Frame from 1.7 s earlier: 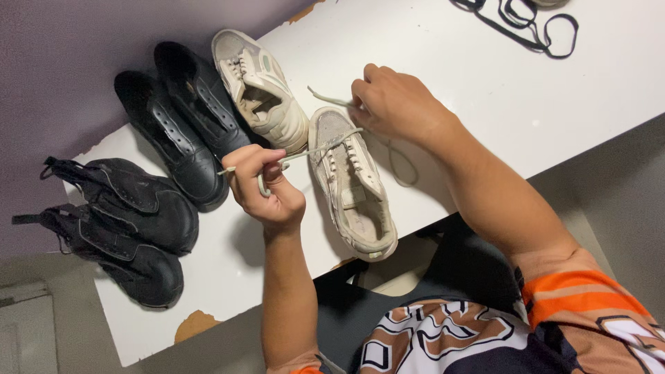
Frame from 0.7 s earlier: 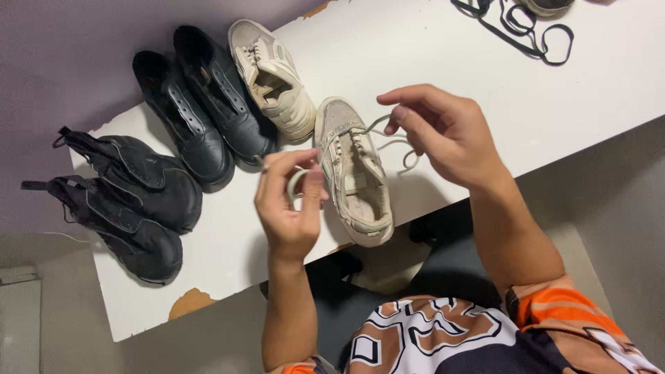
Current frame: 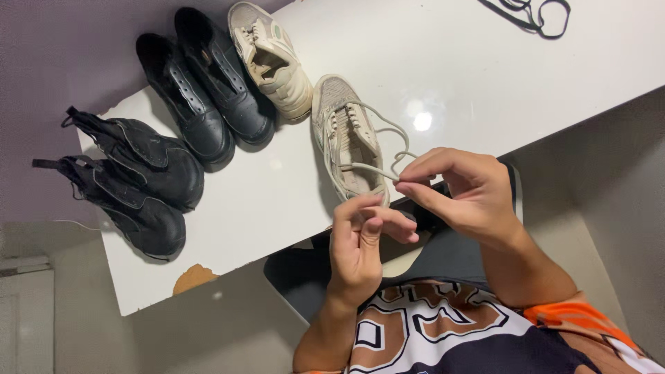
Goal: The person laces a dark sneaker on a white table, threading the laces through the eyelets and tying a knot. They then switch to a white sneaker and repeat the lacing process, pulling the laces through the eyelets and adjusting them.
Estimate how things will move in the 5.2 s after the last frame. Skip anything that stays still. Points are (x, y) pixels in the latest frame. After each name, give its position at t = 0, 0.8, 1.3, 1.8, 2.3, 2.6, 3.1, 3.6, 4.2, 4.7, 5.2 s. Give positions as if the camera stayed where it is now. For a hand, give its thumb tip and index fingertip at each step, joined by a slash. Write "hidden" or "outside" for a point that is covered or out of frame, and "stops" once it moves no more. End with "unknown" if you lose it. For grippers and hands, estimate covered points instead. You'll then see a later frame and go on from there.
off-white sneaker with grey toe: (348, 145) (348, 145) (348, 145) (348, 145) (348, 145) (348, 145) (348, 145) (357, 157) (355, 150) (351, 144) (349, 145)
off-white shoelace: (376, 133) (388, 143) (383, 204) (393, 194) (386, 170) (390, 174) (345, 112) (345, 112) (345, 112) (334, 149) (361, 199)
left hand: (376, 218)/(376, 191) (326, 234)/(352, 232) (414, 272)/(426, 298) (442, 278)/(436, 300) (410, 244)/(400, 257) (434, 266)/(432, 277) (328, 162)/(328, 152) (335, 149)/(333, 133) (336, 170)/(326, 152) (346, 196)/(351, 179) (365, 228)/(380, 206)
right hand: (410, 189)/(410, 177) (391, 244)/(383, 228) (370, 150)/(356, 128) (387, 159)/(383, 127) (372, 166)/(371, 138) (370, 146)/(374, 108) (383, 130)/(379, 112) (370, 156)/(363, 110) (369, 147)/(372, 113) (377, 158)/(376, 124) (402, 226)/(399, 207)

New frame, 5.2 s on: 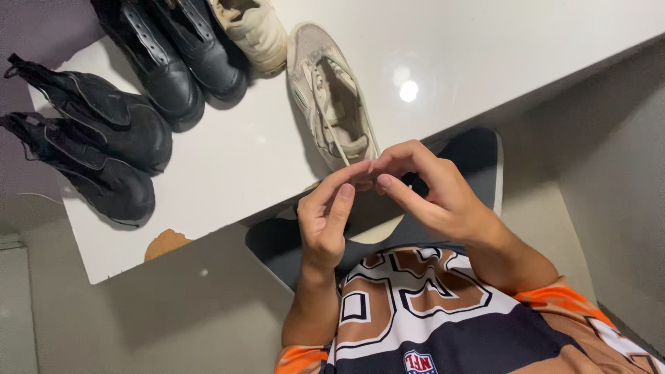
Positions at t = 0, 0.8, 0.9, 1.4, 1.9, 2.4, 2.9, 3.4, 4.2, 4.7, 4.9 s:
off-white shoelace: (335, 140) (396, 211) (395, 213) (393, 209) (399, 237) (424, 248) (422, 221) (414, 216) (399, 197) (385, 193) (381, 182)
left hand: (345, 186)/(361, 163) (374, 242)/(387, 205) (374, 245)/(389, 207) (383, 248)/(396, 214) (390, 248)/(399, 223) (393, 249)/(395, 226) (404, 263)/(410, 259) (405, 251)/(408, 244) (401, 276)/(420, 274) (402, 289)/(423, 296) (404, 286)/(421, 287)
right hand: (385, 183)/(381, 163) (420, 237)/(424, 223) (411, 242)/(418, 226) (399, 241)/(389, 225) (402, 265)/(394, 258) (425, 269)/(410, 261) (429, 245)/(411, 227) (419, 239)/(402, 225) (407, 200)/(388, 195) (324, 40)/(327, 35) (306, 40)/(310, 32)

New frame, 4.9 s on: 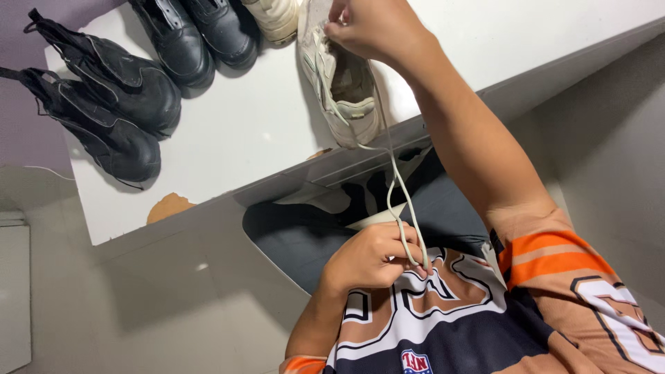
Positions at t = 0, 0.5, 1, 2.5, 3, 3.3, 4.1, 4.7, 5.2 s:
off-white sneaker with grey toe: (339, 78) (339, 78) (339, 78) (344, 102) (345, 94) (345, 94) (351, 89) (354, 80) (353, 81)
off-white shoelace: (391, 152) (384, 148) (390, 148) (415, 227) (411, 178) (386, 96) (289, 68) (340, 22) (334, 29)
left hand: (407, 267)/(425, 267) (408, 261)/(418, 259) (408, 258)/(420, 259) outside (421, 301)/(425, 293) (300, 145)/(301, 137) (345, 83)/(320, 46) (333, 58)/(326, 47) (329, 58)/(324, 46)
right hand: (325, 24)/(330, 17) (342, 8)/(342, 12) (342, 11)/(341, 9) (366, 93)/(356, 79) (452, 308)/(440, 291) (450, 131)/(424, 116) (335, 21)/(337, 22) (333, 6)/(333, 8) (324, 17)/(328, 16)

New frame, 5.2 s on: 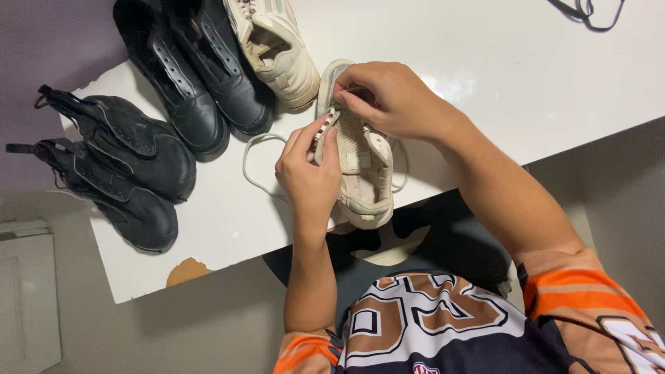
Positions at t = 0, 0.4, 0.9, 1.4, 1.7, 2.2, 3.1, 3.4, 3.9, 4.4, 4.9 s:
off-white shoelace: (337, 107) (334, 109) (330, 112) (329, 112) (330, 114) (330, 115) (330, 115) (331, 114) (312, 144) (328, 118) (304, 155)
left hand: (331, 129)/(326, 114) (331, 131)/(325, 116) (332, 132)/(325, 118) (331, 133)/(323, 122) (331, 133)/(324, 124) (333, 134)/(325, 126) (335, 125)/(324, 113) (328, 124)/(317, 120) (258, 194)/(246, 185) (335, 128)/(329, 126) (254, 214)/(258, 209)
right hand: (326, 97)/(329, 91) (324, 99)/(327, 95) (324, 112)/(319, 105) (325, 115)/(318, 103) (326, 113)/(323, 104) (329, 118)/(329, 107) (332, 113)/(335, 104) (339, 118)/(335, 105) (343, 116)/(337, 104) (348, 121)/(340, 109) (339, 117)/(333, 104)

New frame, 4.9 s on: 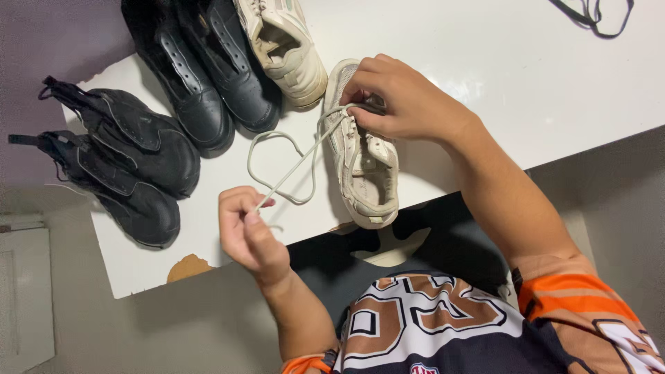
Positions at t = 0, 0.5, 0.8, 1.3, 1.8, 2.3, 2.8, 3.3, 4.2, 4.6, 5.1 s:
off-white sneaker with grey toe: (361, 148) (358, 151) (354, 149) (360, 147) (355, 153) (349, 157) (359, 154) stops
off-white shoelace: (310, 152) (329, 121) (320, 138) (322, 161) (317, 122) (256, 170) (256, 170) (271, 155) (354, 41) (384, 65) (334, 47)
left hand: (260, 208)/(264, 204) (341, 129)/(331, 125) (313, 155)/(308, 153) (307, 218)/(305, 213) (323, 123)/(315, 103) (352, 164)/(327, 110) (340, 162)/(319, 115) (326, 151)/(321, 146) (303, 61)/(298, 53) (372, 94)/(361, 70) (284, 66)/(281, 48)
right hand: (347, 114)/(341, 100) (352, 120)/(345, 106) (361, 125)/(342, 101) (354, 121)/(340, 101) (350, 130)/(346, 98) (364, 178)/(350, 110) (397, 125)/(392, 95) (385, 138)/(382, 113) outside (447, 5)/outside outside

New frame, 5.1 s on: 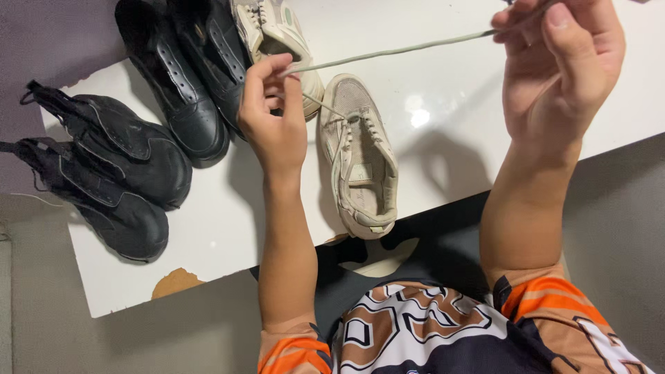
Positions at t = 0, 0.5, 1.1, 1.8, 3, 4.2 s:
off-white sneaker with grey toe: (359, 157) (359, 157) (359, 157) (359, 157) (372, 162) (385, 168)
off-white shoelace: (348, 60) (386, 104) (344, 95) (351, 103) (377, 108) (370, 121)
left hand: (290, 77)/(288, 60) (374, 117)/(378, 91) (278, 73)/(280, 66) (345, 102)/(343, 89) (373, 112)/(375, 103) (363, 115)/(364, 110)
right hand: (556, 13)/outside (413, 76)/(405, 61) (401, 113)/(402, 103) (393, 105)/(392, 92) (385, 156)/(392, 104) (402, 137)/(393, 116)

